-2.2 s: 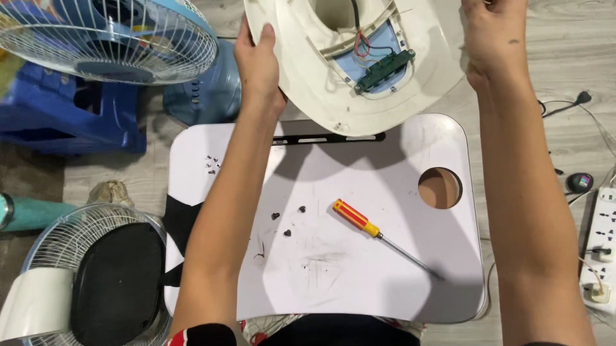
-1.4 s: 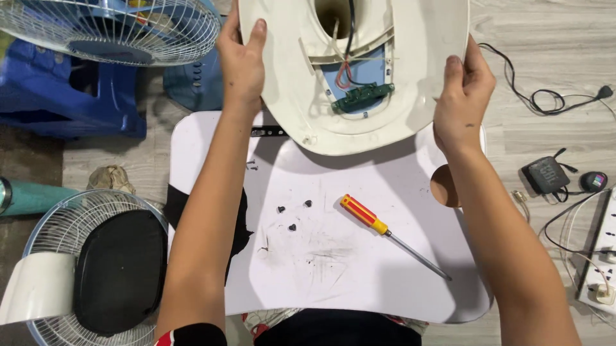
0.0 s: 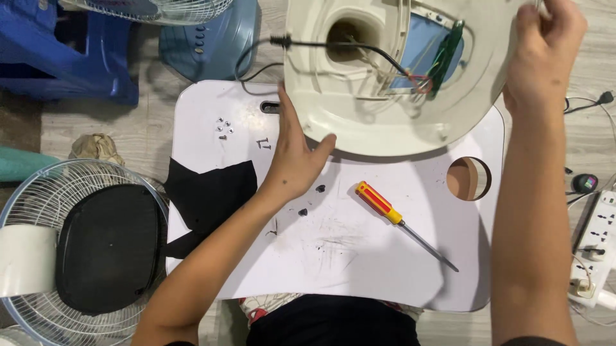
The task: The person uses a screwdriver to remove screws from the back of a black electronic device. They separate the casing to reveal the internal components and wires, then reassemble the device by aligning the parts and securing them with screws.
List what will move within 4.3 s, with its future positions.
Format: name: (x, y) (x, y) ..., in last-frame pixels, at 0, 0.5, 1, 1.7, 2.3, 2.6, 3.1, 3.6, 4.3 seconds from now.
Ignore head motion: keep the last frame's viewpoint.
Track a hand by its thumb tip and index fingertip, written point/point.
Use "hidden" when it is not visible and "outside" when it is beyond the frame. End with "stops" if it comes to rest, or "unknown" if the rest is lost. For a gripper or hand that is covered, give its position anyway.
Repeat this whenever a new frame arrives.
cream plastic fan base housing: (397, 62) (404, 64) (409, 75) (412, 74) (406, 70) (406, 73) (404, 85) stops
red and yellow screwdriver: (401, 222) (401, 222) (401, 222) (401, 222) (401, 222) (401, 222) (401, 222) (400, 230) (466, 158)
left hand: (331, 140)/(283, 86) (337, 156)/(296, 100) (327, 144)/(290, 93) (324, 154)/(298, 100) (314, 147)/(294, 100) (314, 144)/(293, 99) (319, 143)/(286, 93) (385, 233)/(394, 217) (392, 235)/(395, 229)
right hand: (522, 13)/outside outside/(527, 5) (419, 135)/(419, 116) (397, 114)/(397, 105) (392, 122)/(397, 98) (402, 117)/(407, 102) (391, 235)/(393, 202) (428, 241)/(419, 229) (454, 143)/(455, 144)

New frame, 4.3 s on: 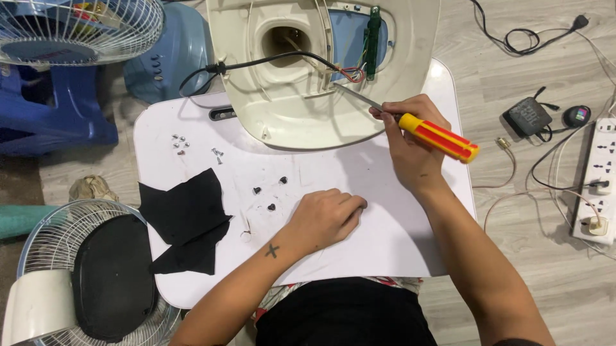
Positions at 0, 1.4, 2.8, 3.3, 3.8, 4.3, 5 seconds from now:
red and yellow screwdriver: (402, 120) (411, 129) (368, 194) (365, 198) (366, 193) (357, 190) (354, 191)
black base cover plate: (114, 277) (114, 277) (114, 277) (114, 277) (114, 277) (98, 287) (67, 267)
left hand: (356, 210)/(358, 204) (313, 154)/(305, 136) (236, 212)/(230, 197) (130, 229)/(110, 215) (163, 266)/(154, 256) (161, 292)/(151, 281) (91, 299)/(85, 301)
right hand: (384, 109)/(385, 110) (391, 129)/(397, 128) (363, 203)/(372, 197) (361, 209)/(366, 195) (361, 204)/(367, 195) (355, 205)/(360, 195) (354, 204)/(360, 195)

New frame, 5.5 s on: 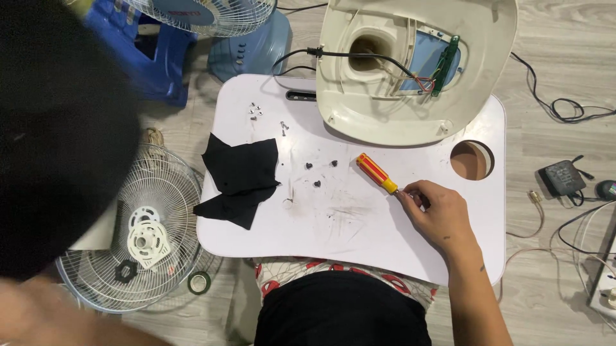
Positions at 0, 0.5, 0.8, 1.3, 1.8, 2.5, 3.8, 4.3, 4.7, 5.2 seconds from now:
black base cover plate: (201, 152) (317, 84) (396, 31) (427, 35) (423, 29) (423, 22) (417, 36) (411, 45) (407, 52) (409, 50)
right hand: (403, 194)/(406, 192) (459, 173)/(460, 134) (472, 119)/(537, 65) (478, 85)/(520, 56) (471, 79)/(512, 52) (477, 78)/(512, 52) (475, 91)/(518, 55) (471, 95)/(507, 54) (468, 94)/(497, 65) (475, 90)/(507, 58)

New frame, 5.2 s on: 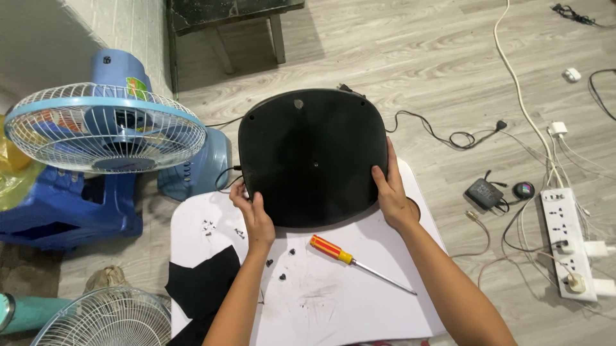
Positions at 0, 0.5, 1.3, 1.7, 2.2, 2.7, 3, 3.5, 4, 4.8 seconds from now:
left hand: (256, 193)/(243, 181) (254, 189)/(238, 170) (250, 188)/(237, 175) (248, 185)/(241, 172) (248, 188)/(240, 172) (249, 188)/(235, 172) stops
right hand: (377, 167)/(389, 139) (370, 170)/(386, 140) (366, 169)/(374, 141) (369, 165)/(372, 139) (369, 164)/(375, 139) (368, 162)/(380, 134) (374, 164)/(382, 136) (371, 166)/(384, 137) stops

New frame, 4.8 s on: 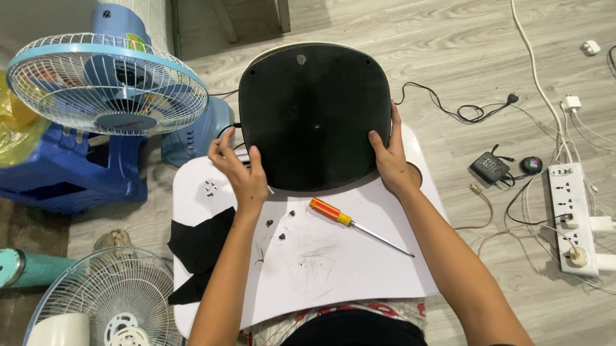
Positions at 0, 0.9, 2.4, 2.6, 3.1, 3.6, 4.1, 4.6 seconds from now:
left hand: (257, 145)/(236, 128) (232, 47)/(260, 56) (279, 61)/(276, 50) (278, 59)/(275, 49) (277, 58)/(274, 50) (277, 58)/(275, 50) (277, 57)/(277, 53) (276, 57)/(271, 56)
right hand: (372, 131)/(393, 102) (369, 130)/(386, 99) (371, 131)/(388, 102) (373, 130)/(389, 101) (373, 128)/(388, 99) (373, 128)/(387, 100) (375, 126)/(387, 99) (380, 123)/(362, 133)

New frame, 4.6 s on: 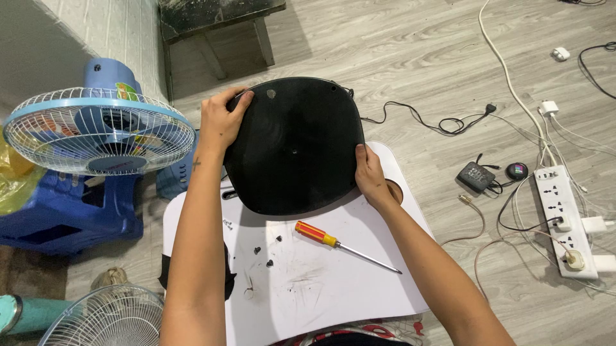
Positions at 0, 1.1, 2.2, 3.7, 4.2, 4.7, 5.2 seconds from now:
black base cover plate: (294, 146) (293, 146) (296, 146) (294, 144) (297, 143) (303, 138) (301, 130)
left hand: (253, 92)/(249, 90) (254, 93)/(245, 110) (359, 67)/(330, 87) (227, 157)/(222, 162) (254, 199)/(244, 186) (258, 197)/(253, 181) (276, 205)/(243, 180)
right hand: (362, 143)/(346, 153) (357, 140)/(346, 145) (360, 144)/(354, 138) (366, 139)/(351, 138) (368, 141)/(353, 136) (369, 139)/(353, 143) (352, 151)/(361, 128)

